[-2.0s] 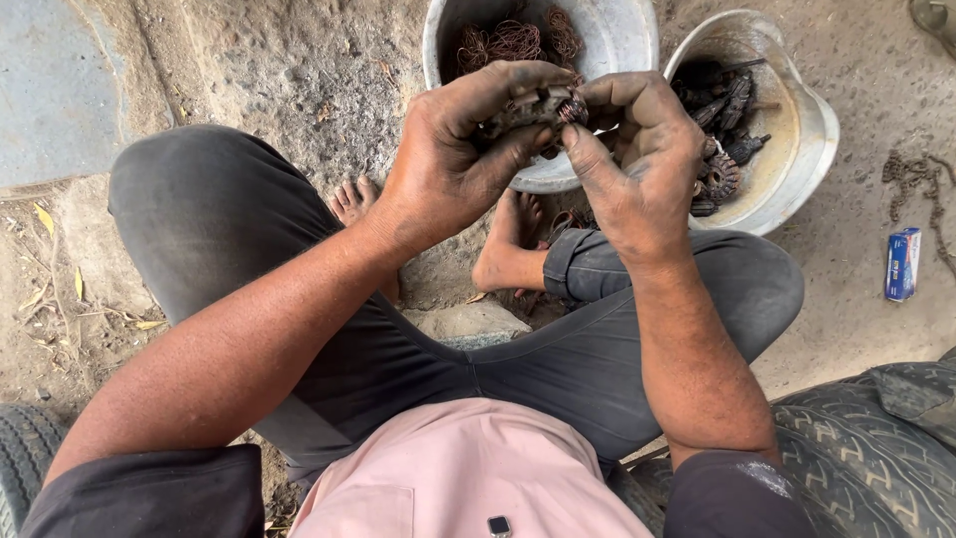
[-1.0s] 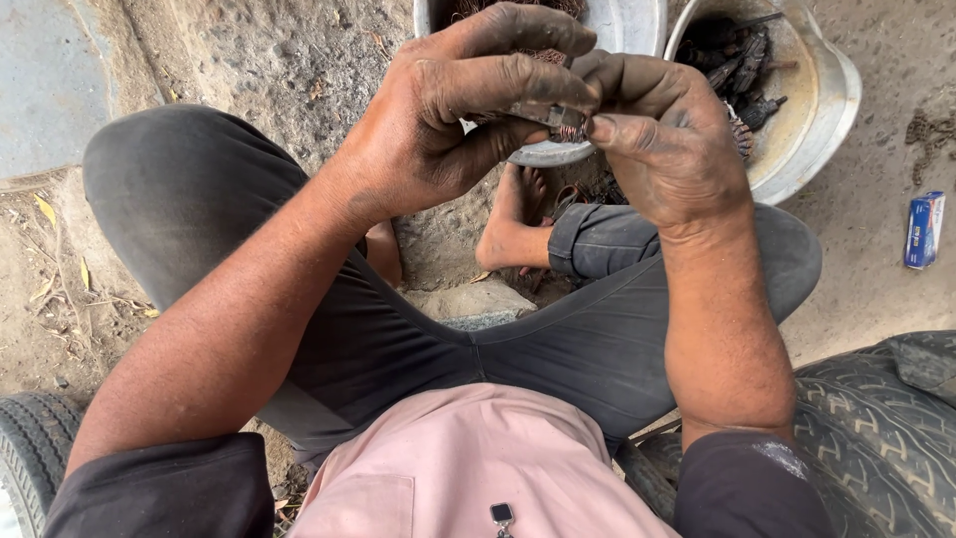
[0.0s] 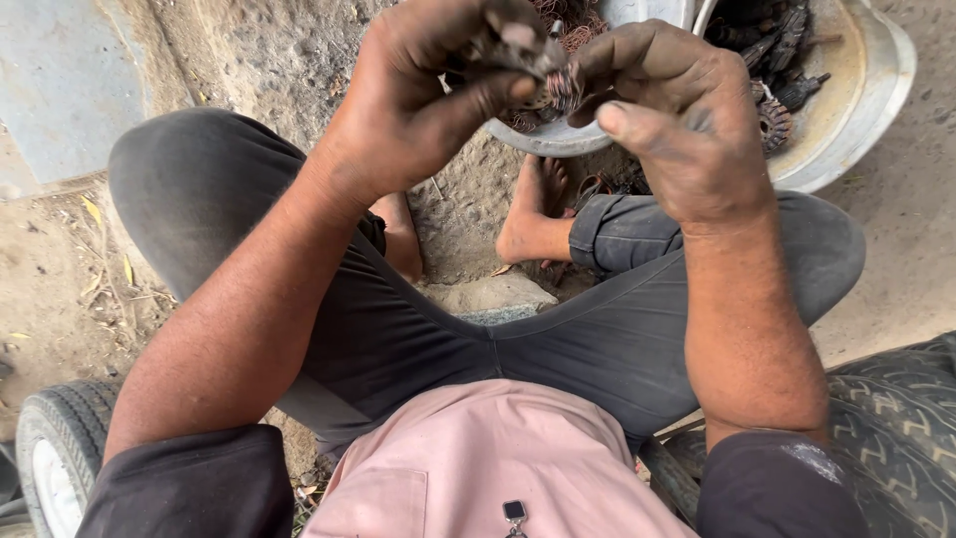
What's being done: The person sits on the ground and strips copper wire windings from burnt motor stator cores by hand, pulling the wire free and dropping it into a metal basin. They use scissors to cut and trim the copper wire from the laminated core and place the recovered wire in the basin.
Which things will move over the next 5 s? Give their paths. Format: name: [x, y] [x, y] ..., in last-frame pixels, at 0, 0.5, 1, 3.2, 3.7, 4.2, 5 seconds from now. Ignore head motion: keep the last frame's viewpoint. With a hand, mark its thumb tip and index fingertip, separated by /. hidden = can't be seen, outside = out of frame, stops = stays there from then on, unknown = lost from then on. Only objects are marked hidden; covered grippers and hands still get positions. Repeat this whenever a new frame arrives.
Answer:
toothed metal stator core with copper windings: [520, 66] [529, 92] [524, 69] [527, 144] [360, 84] outside outside
left hand: [534, 88]/[529, 57] [543, 110]/[527, 46] [543, 102]/[508, 54] [484, 100]/[478, 112] outside outside outside
right hand: [602, 116]/[583, 78] [579, 103]/[571, 73] [546, 115]/[560, 45] [581, 168]/[587, 147] [377, 59]/[382, 16] outside outside

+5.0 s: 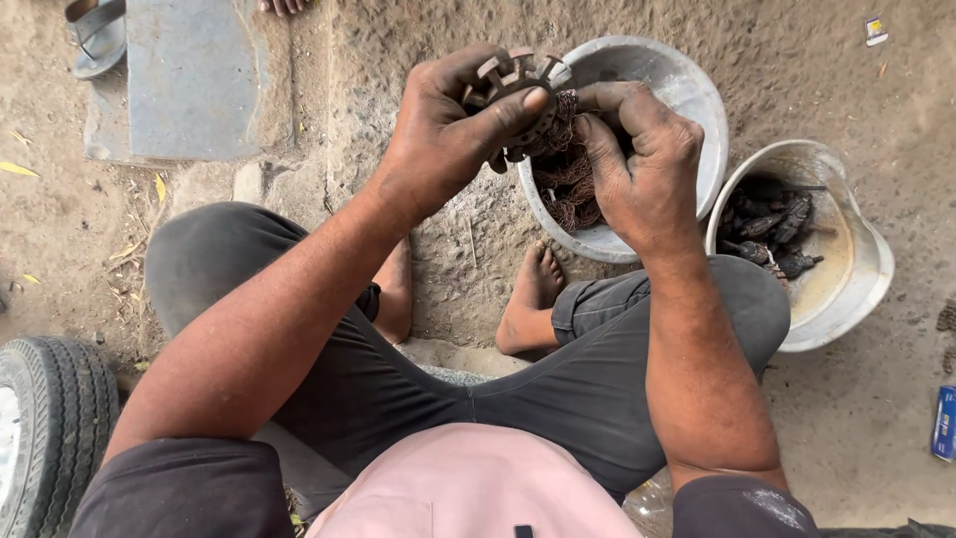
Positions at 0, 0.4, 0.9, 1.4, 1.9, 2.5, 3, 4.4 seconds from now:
toothed metal stator core with copper windings: [517, 108] [508, 124] [508, 136] [547, 160] [537, 166] [532, 159] [534, 166] [553, 152]
left hand: [539, 97]/[532, 84] [523, 126]/[514, 111] [536, 160]/[534, 143] [528, 184]/[540, 83] [526, 163]/[538, 113] [520, 150]/[533, 105] [526, 158]/[537, 118] [528, 181]/[527, 102]
right hand: [581, 115]/[581, 109] [575, 154]/[568, 153] [628, 157]/[590, 166] [607, 166]/[607, 133] [623, 173]/[618, 138] [585, 174]/[592, 162] [575, 181]/[573, 160] [592, 184]/[611, 158]

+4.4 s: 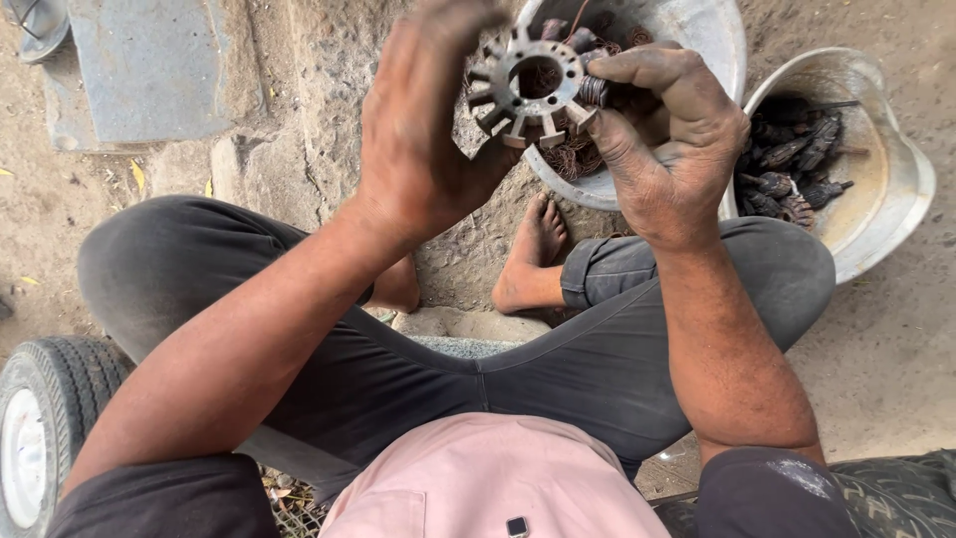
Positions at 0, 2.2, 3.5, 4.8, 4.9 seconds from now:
toothed metal stator core with copper windings: [536, 79] hidden [494, 88] [513, 87] [518, 95]
orange-handled scissors: hidden hidden [932, 236] [696, 48] [668, 77]
right hand: [585, 115]/[607, 78] [581, 249]/[612, 259] [919, 218]/[941, 208] [672, 51]/[689, 59] [673, 57]/[694, 67]

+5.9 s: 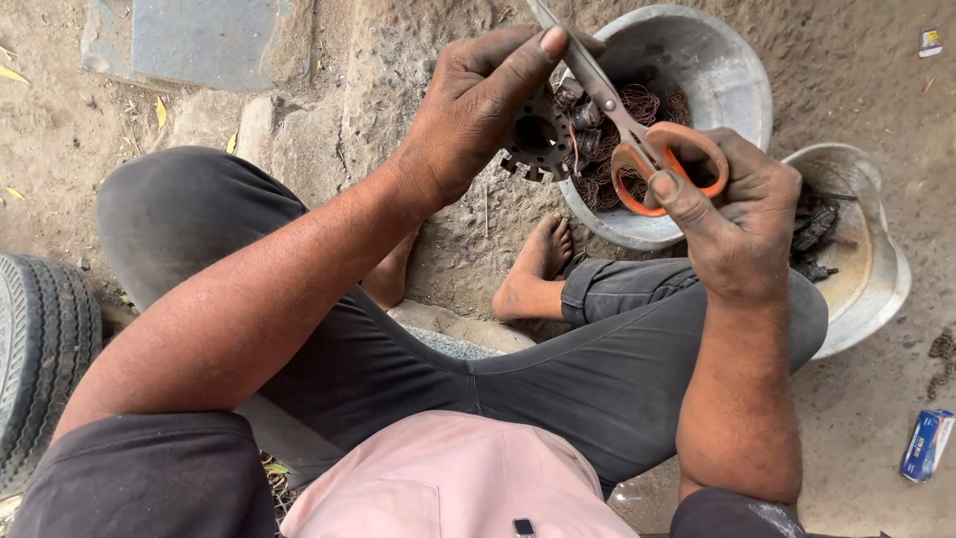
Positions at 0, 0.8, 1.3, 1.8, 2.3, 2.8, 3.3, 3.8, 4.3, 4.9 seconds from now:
toothed metal stator core with copper windings: [541, 131] [529, 124] [545, 134] [544, 99] [526, 23] [526, 28] [524, 40] [557, 104] [536, 92] [531, 65]
orange-handled scissors: [620, 120] [592, 108] [622, 129] [720, 136] [628, 188] [610, 201] [605, 201] [620, 156] [676, 169] [656, 169]
left hand: [551, 47]/[582, 69] [561, 83]/[566, 72] [580, 130]/[567, 104] [552, 94]/[549, 45] [513, 46]/outside [505, 56]/[489, 7] [488, 42]/outside [557, 127]/[551, 88] [519, 63]/[534, 35] [560, 94]/[534, 56]
right hand: [657, 177]/[661, 147] [664, 181]/[610, 122] [597, 222]/[600, 138] [740, 208]/[648, 176] [670, 271]/[575, 220] [662, 285]/[562, 237] [663, 288]/[560, 243] [681, 224]/[560, 219] [685, 263]/[610, 197] [614, 252]/[617, 179]

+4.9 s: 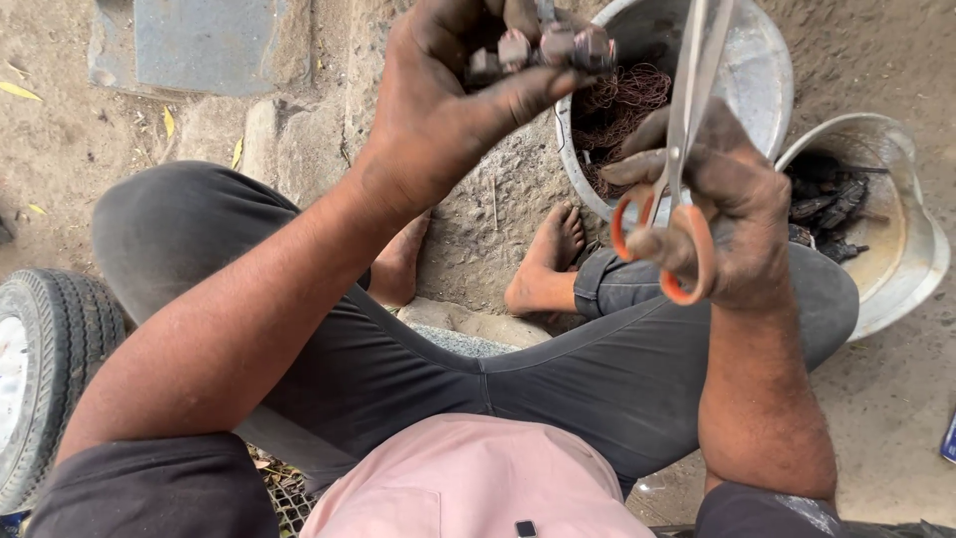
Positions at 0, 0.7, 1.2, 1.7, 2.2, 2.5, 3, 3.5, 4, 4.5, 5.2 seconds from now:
toothed metal stator core with copper windings: [538, 51] [624, 144] [623, 135] [619, 130] [611, 130] [604, 139] [603, 160] [612, 133] [600, 117] [515, 20] [511, 16]
orange-handled scissors: [675, 152] [741, 120] [734, 119] [709, 141] [708, 153] [661, 154] [635, 153] [682, 135] [730, 133] [676, 192] [639, 206]
left hand: [569, 79]/[540, 41] [602, 197]/[613, 182] [588, 192]/[590, 182] [588, 194]/[598, 193] [575, 194]/[592, 186] [575, 201]/[591, 189] [583, 217]/[606, 199] [578, 192]/[600, 184] [581, 138]/[606, 83] outside outside
right hand: [633, 243]/[633, 166] [679, 162]/[679, 128] [666, 163]/[677, 135] [650, 161]/[662, 158] [659, 168]/[667, 154] [642, 177]/[660, 178] [621, 194]/[650, 193] [632, 173]/[633, 148] [654, 164]/[669, 145] [656, 293]/[658, 248] [688, 288]/[640, 269]

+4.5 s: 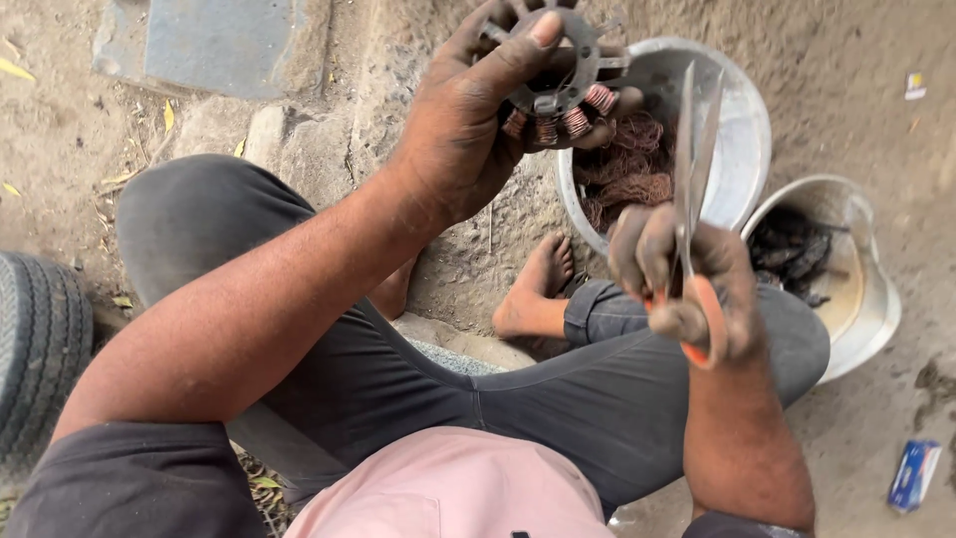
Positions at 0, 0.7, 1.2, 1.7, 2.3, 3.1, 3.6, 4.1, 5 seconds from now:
toothed metal stator core with copper windings: [553, 66] [547, 62] [573, 89] [549, 76] [516, 54] [530, 57] [553, 81] stops
orange-handled scissors: [686, 233] [649, 243] [786, 153] [563, 171] [496, 144] [761, 188] [701, 222] [715, 218] [711, 211]
left hand: [540, 25]/[564, 14] [521, 27]/[539, 11] [547, 40]/[566, 27] [517, 47]/[529, 42] [456, 12]/[502, 32] [534, 49]/[529, 11] [556, 74]/[552, 49] [546, 65]/[549, 49] [554, 73]/[556, 59]
right hand: [664, 324]/[664, 283] [693, 322]/[645, 301] [774, 186]/[722, 204] [557, 215]/[586, 156] [479, 231]/[517, 154] [723, 172]/[750, 113] [662, 184]/[672, 168] [688, 188]/[652, 163] [679, 175]/[654, 159]

